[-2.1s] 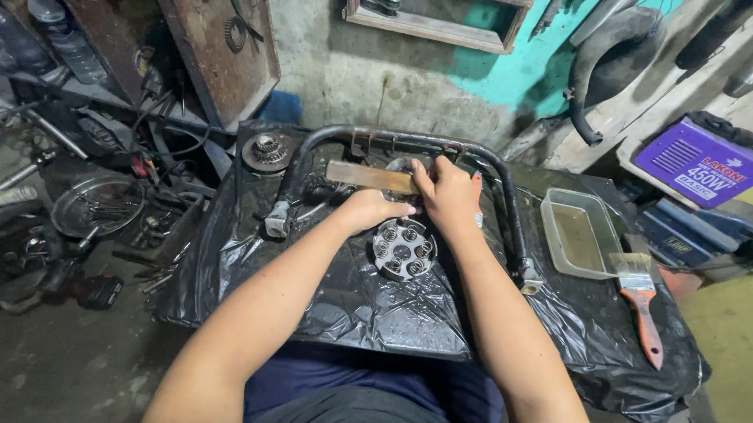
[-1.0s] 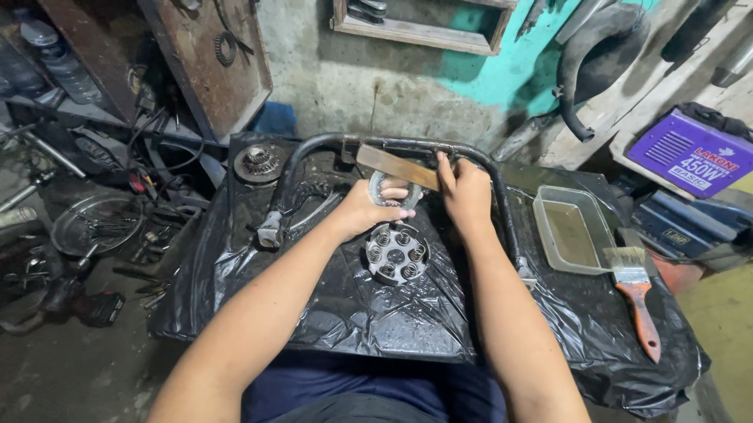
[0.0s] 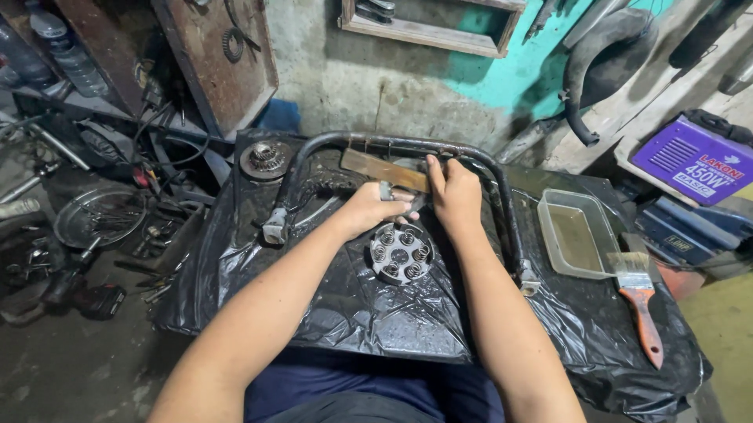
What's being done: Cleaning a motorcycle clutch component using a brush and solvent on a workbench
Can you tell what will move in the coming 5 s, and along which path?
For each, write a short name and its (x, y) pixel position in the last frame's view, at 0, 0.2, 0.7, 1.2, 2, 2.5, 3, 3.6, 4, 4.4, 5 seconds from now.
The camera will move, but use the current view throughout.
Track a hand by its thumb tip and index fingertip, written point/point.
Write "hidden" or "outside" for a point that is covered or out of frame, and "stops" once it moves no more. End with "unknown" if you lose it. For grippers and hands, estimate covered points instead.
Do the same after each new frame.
rusty flat metal file: (387, 170) (392, 166) (384, 171) (400, 171) (390, 175) (412, 169) (395, 174) (387, 173) (401, 167) stops
right hand: (428, 158)/(443, 182) (437, 154)/(449, 180) (425, 157)/(440, 183) (444, 153)/(455, 179) (433, 155)/(445, 180) (454, 153)/(463, 183) (440, 154)/(453, 181) (434, 154)/(446, 181) (448, 152)/(459, 181) stops

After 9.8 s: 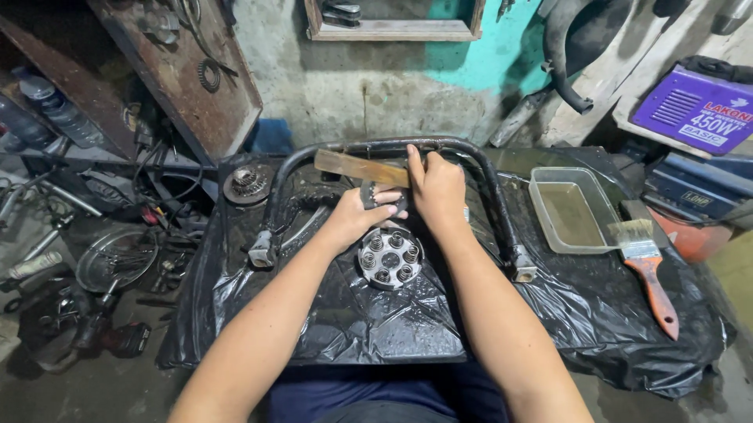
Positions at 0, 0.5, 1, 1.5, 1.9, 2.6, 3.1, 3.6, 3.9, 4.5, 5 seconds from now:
rusty flat metal file: (364, 168) (369, 166) (373, 165) (379, 159) (371, 162) (374, 163) (379, 163) (377, 161) (363, 169) stops
right hand: (408, 148)/(424, 176) (414, 146)/(427, 177) (418, 145)/(431, 176) (426, 144)/(438, 176) (416, 146)/(430, 177) (418, 145)/(431, 178) (423, 146)/(435, 177) (422, 145)/(433, 177) (408, 148)/(424, 177) stops

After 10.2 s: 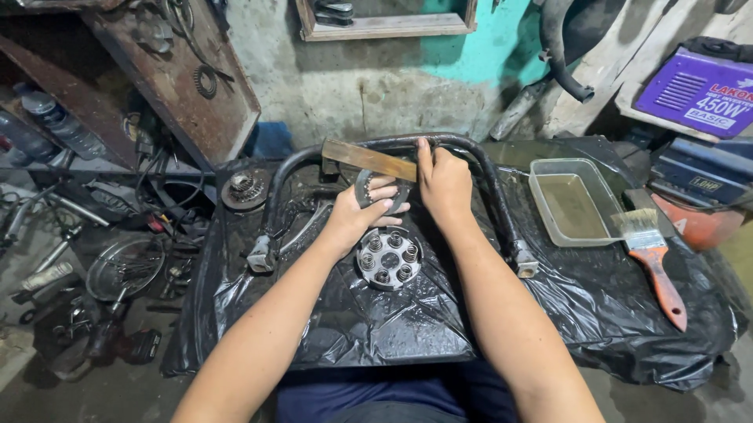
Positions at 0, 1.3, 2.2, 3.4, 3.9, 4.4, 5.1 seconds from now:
rusty flat metal file: (371, 160) (364, 165) (372, 162) (355, 178) (372, 158) (370, 156) (361, 168)
left hand: (391, 204)/(392, 179) (399, 209)/(398, 184) (388, 197)/(383, 176) (396, 203)/(392, 185) (394, 203)/(390, 175) (384, 192)/(377, 171) (396, 210)/(395, 193)
right hand: (421, 142)/(431, 173) (411, 145)/(423, 176) (418, 144)/(428, 175) (400, 152)/(416, 176) (424, 142)/(431, 174) (425, 140)/(426, 170) (413, 145)/(421, 173)

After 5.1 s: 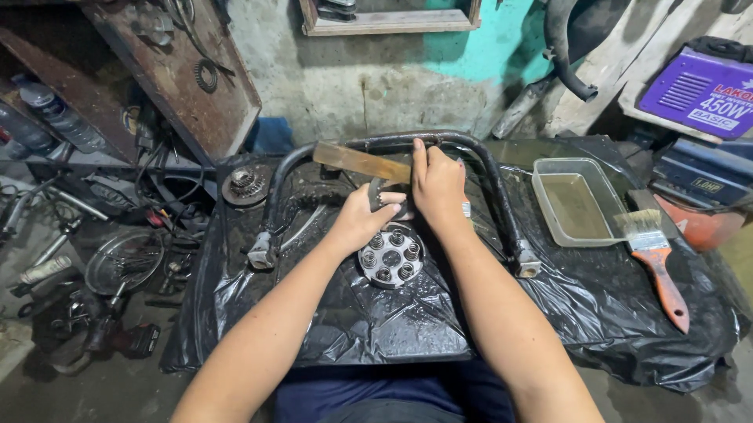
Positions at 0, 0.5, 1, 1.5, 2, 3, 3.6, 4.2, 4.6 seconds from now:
rusty flat metal file: (364, 163) (376, 153) (363, 164) (356, 173) (360, 179) (351, 182) (371, 157) (364, 167) (371, 162)
toothed steel clutch plate ring: (389, 196) (381, 184) (365, 169) (368, 172) (376, 179) (374, 180) (382, 189) stops
left hand: (398, 206)/(397, 190) (390, 197)/(385, 173) (381, 183)/(367, 163) (388, 196)/(343, 144) (403, 208)/(366, 147) (401, 202)/(364, 149) (405, 202)/(389, 175) (401, 200)/(398, 183) (399, 198)/(392, 182)
right hand: (416, 141)/(424, 170) (425, 141)/(429, 172) (413, 145)/(418, 175) (398, 150)/(403, 186) (406, 148)/(411, 181) (399, 155)/(406, 182) (425, 139)/(428, 166) (408, 141)/(418, 172) (424, 142)/(426, 172)

